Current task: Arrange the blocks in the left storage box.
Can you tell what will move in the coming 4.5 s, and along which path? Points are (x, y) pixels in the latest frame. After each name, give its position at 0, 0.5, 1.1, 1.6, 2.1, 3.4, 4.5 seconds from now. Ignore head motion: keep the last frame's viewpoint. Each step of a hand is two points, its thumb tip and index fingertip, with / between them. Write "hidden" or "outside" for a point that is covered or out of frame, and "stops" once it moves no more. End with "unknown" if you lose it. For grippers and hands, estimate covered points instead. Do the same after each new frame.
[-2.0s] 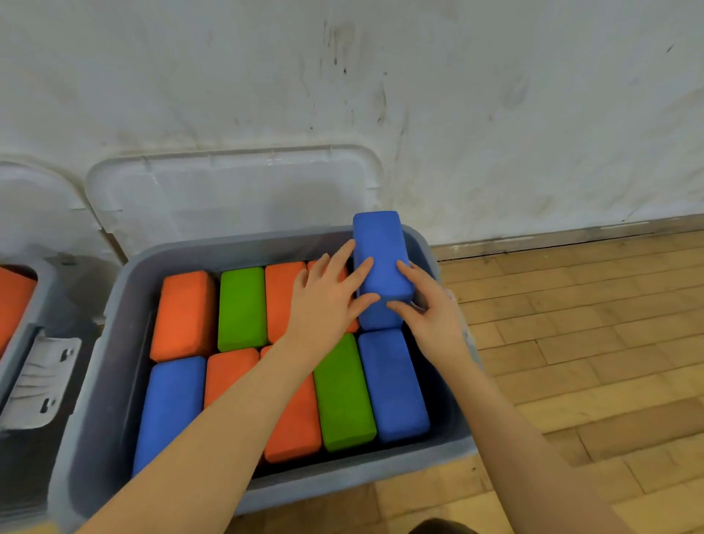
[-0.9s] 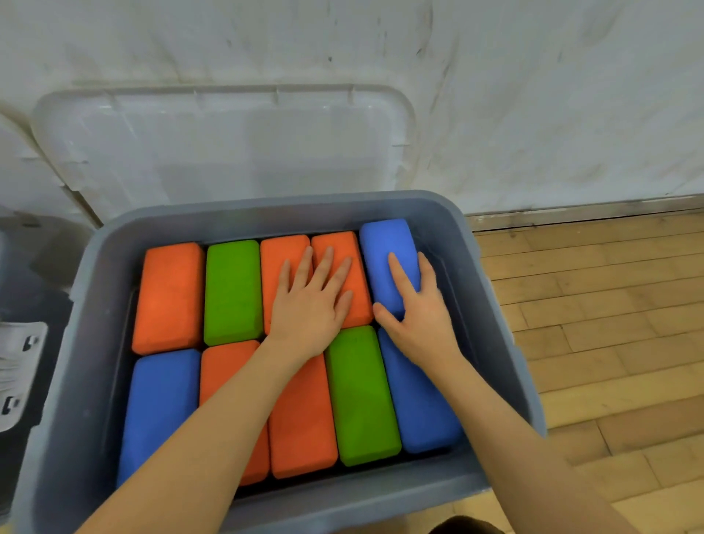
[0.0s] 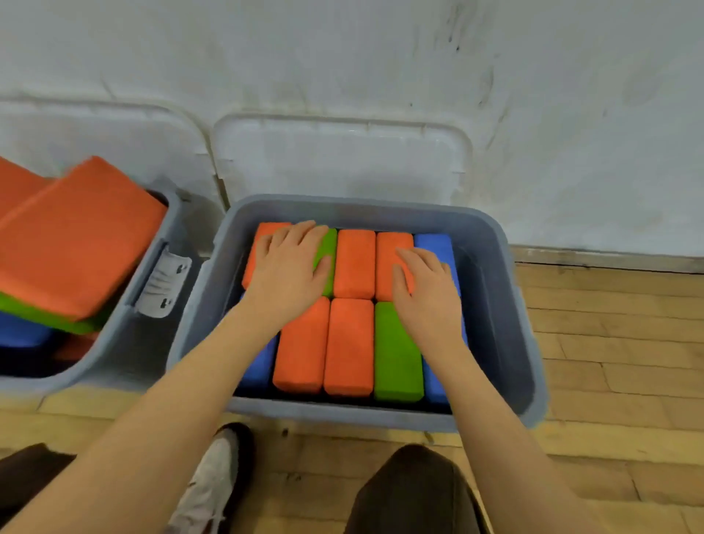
orange foam block: (75, 240) (75, 240) (43, 228) (29, 196) (140, 227) (135, 215) (86, 220)
green foam block: (49, 316) (49, 316) (49, 316) (49, 316) (49, 316) (49, 316) outside
orange foam block: (16, 185) (16, 185) (16, 185) (16, 185) (16, 185) (16, 185) outside
left hand: (328, 257)/(324, 227) (28, 281)/(31, 244) outside outside (91, 287)/(115, 263) outside outside
right hand: (398, 268)/(398, 252) (127, 272)/(139, 241) outside/(27, 237) (19, 237)/(38, 205) (144, 279)/(170, 242) (39, 246)/(75, 209) outside

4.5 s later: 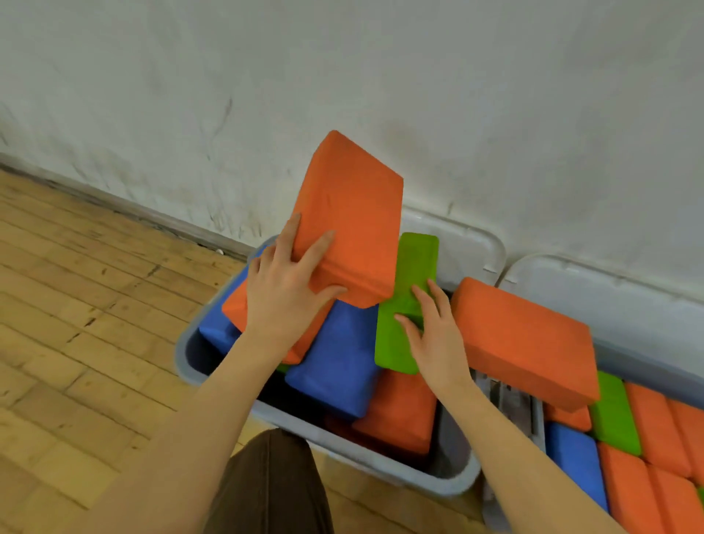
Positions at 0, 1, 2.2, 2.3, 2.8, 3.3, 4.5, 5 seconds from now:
green foam block: (407, 299) (561, 330) (535, 344) stops
orange foam block: (350, 218) (538, 243) (623, 302) (584, 313) stops
orange foam block: (269, 319) (269, 319) (269, 319) (269, 319) (289, 290) (299, 266) (330, 217) (504, 85)
blue foam block: (339, 358) (339, 358) (339, 358) (339, 358) (338, 342) (347, 335) (393, 276) (603, 198)
left hand: (344, 293)/(328, 232) (560, 300)/(519, 242) (473, 295)/(465, 264) (423, 287)/(414, 258) (281, 337)/(262, 282) (299, 321)/(283, 279) (332, 273)/(307, 231) (461, 153)/(427, 94)
right hand: (399, 316)/(413, 286) (564, 357)/(611, 330) (544, 306)/(551, 275) (480, 299)/(484, 271) (311, 366)/(328, 317) (333, 362)/(334, 320) (389, 303)/(408, 267) (635, 228)/(691, 170)

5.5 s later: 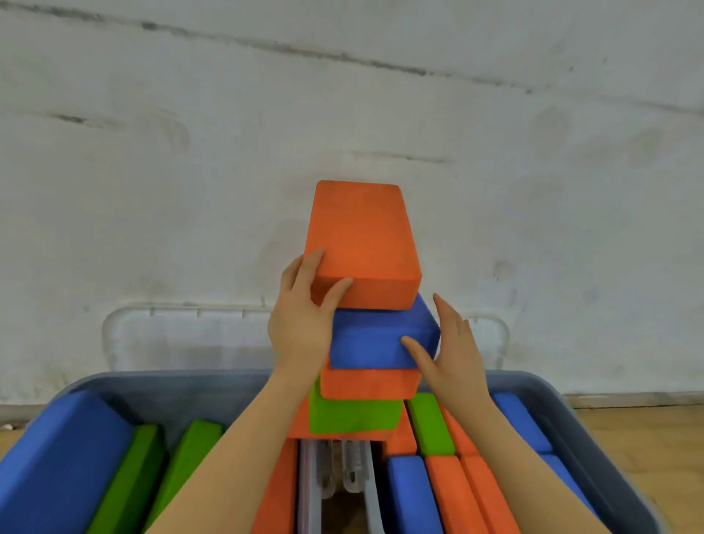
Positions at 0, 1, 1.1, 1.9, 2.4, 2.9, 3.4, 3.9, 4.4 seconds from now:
orange foam block: (361, 242) (391, 274) (405, 277) hidden hidden hidden hidden (313, 264) hidden
blue foam block: (382, 336) (353, 344) stops
blue foam block: (60, 462) (60, 462) (60, 462) (60, 462) (60, 456) (80, 424) (76, 460) (130, 495) (129, 463)
green foam block: (187, 468) (187, 468) (187, 468) (187, 468) (123, 482) (123, 470) (136, 470) (174, 466) (190, 434)
left hand: (344, 276)/(320, 244) (318, 279)/(311, 254) (277, 280)/(272, 256) (110, 520)/(100, 481) (52, 522)/(47, 468) (47, 506)/(66, 451) (82, 454)/(80, 439) (145, 451)/(138, 426) (134, 470)/(153, 428)
right hand: (406, 333)/(435, 293) (379, 285)/(379, 258) (339, 286)/(336, 260) (193, 496)/(193, 472) outside/(141, 483) outside/(145, 482) (167, 454)/(167, 431) (189, 429)/(192, 409) (178, 432)/(196, 413)

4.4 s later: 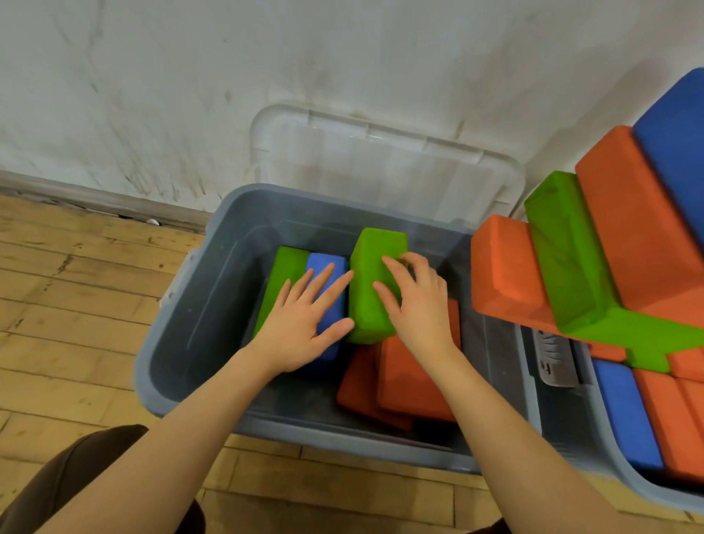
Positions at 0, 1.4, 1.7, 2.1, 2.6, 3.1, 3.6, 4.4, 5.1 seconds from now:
blue foam block: (324, 303) (314, 311) (317, 308) (319, 299) (315, 295) (311, 273) stops
green foam block: (280, 286) (284, 297) (272, 316) (272, 285) (271, 288) (272, 264) (260, 259) stops
green foam block: (376, 283) (376, 253) (376, 253) (376, 253) (376, 253) (376, 253) (358, 248) (352, 278) (335, 299)
orange foam block: (418, 369) (418, 369) (418, 369) (418, 369) (418, 369) (418, 369) (418, 369) (419, 344) (425, 321)
left hand: (350, 320)/(349, 271) (288, 363)/(292, 299) (290, 317)/(291, 288) (296, 291)/(287, 278) (274, 333)/(285, 267) (263, 315)/(277, 267) (275, 295)/(281, 249) (346, 342)/(359, 302) (386, 353)/(390, 307)
right hand: (377, 282)/(386, 262) (313, 341)/(314, 305) (314, 345)/(317, 307) (319, 313)/(325, 295) (317, 313)/(317, 275) (307, 297)/(310, 268) (311, 296)/(307, 272) (390, 418)/(393, 333) (410, 334)/(418, 314)

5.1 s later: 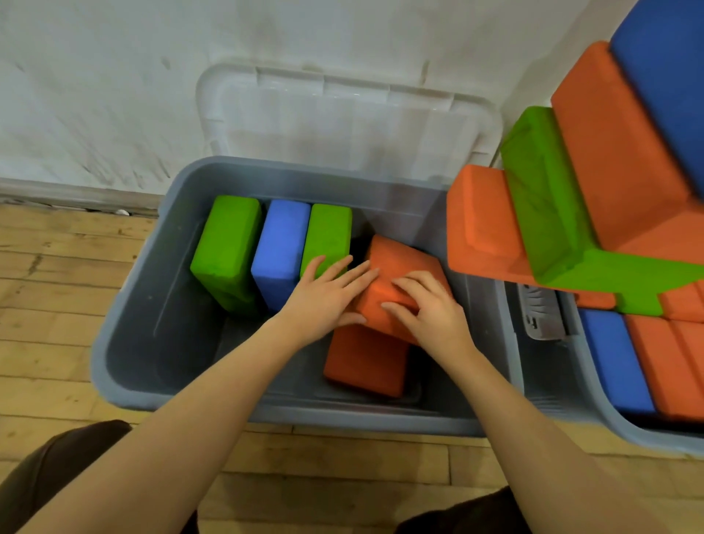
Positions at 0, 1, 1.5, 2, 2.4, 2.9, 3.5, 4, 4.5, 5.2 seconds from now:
orange foam block: (401, 286) (366, 232) (219, 198) (145, 257) (80, 285) (162, 305) (183, 297) (207, 306) (209, 312) (219, 308)
left hand: (363, 323)/(366, 276) (340, 257)/(338, 175) (214, 202)/(172, 135) (134, 230)/(125, 149) (102, 298)/(74, 241) (171, 326)/(167, 265) (212, 284)/(194, 221) (237, 290)/(220, 246) (229, 300)/(212, 257) (245, 310)/(198, 277)
right hand: (383, 302)/(394, 280) (378, 272)/(370, 210) (271, 172)/(280, 140) (179, 175)/(161, 121) (96, 250)/(89, 208) (202, 284)/(197, 260) (238, 249)/(230, 224) (240, 244)/(232, 223) (231, 236)/(225, 211) (231, 235)/(227, 213)

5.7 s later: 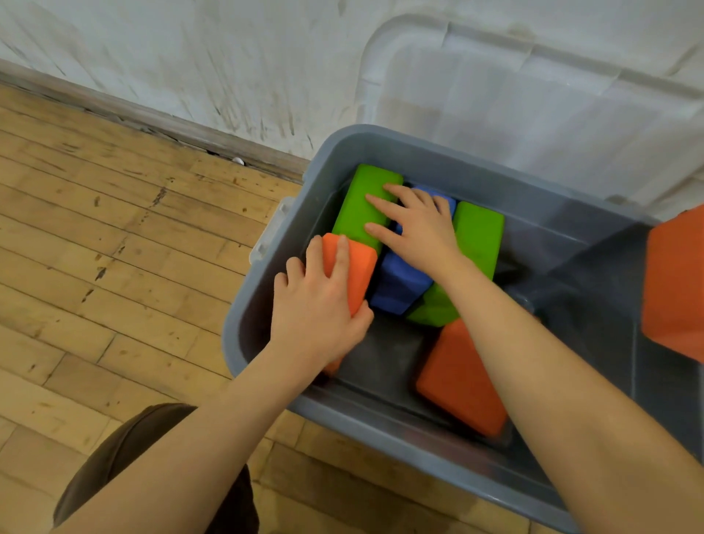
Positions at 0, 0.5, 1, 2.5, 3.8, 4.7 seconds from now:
blue foam block: (412, 253) (412, 250) (423, 237) stops
green foam block: (468, 255) (468, 255) (468, 255) (492, 255) (470, 269) (462, 263)
orange foam block: (343, 292) (341, 298) (346, 305) (327, 303) stops
orange foam block: (464, 377) (464, 377) (464, 377) (524, 335) (530, 294) (511, 279)
left hand: (360, 307)/(333, 248) (362, 308)/(339, 250) (376, 298)/(347, 243) (499, 328)/(493, 276) (462, 313)/(492, 243) (439, 311)/(479, 244)
right hand: (367, 225)/(367, 193) (368, 224)/(368, 194) (444, 254)/(444, 229) (520, 340)/(522, 313) (502, 327)/(535, 261) (480, 318)/(500, 265)

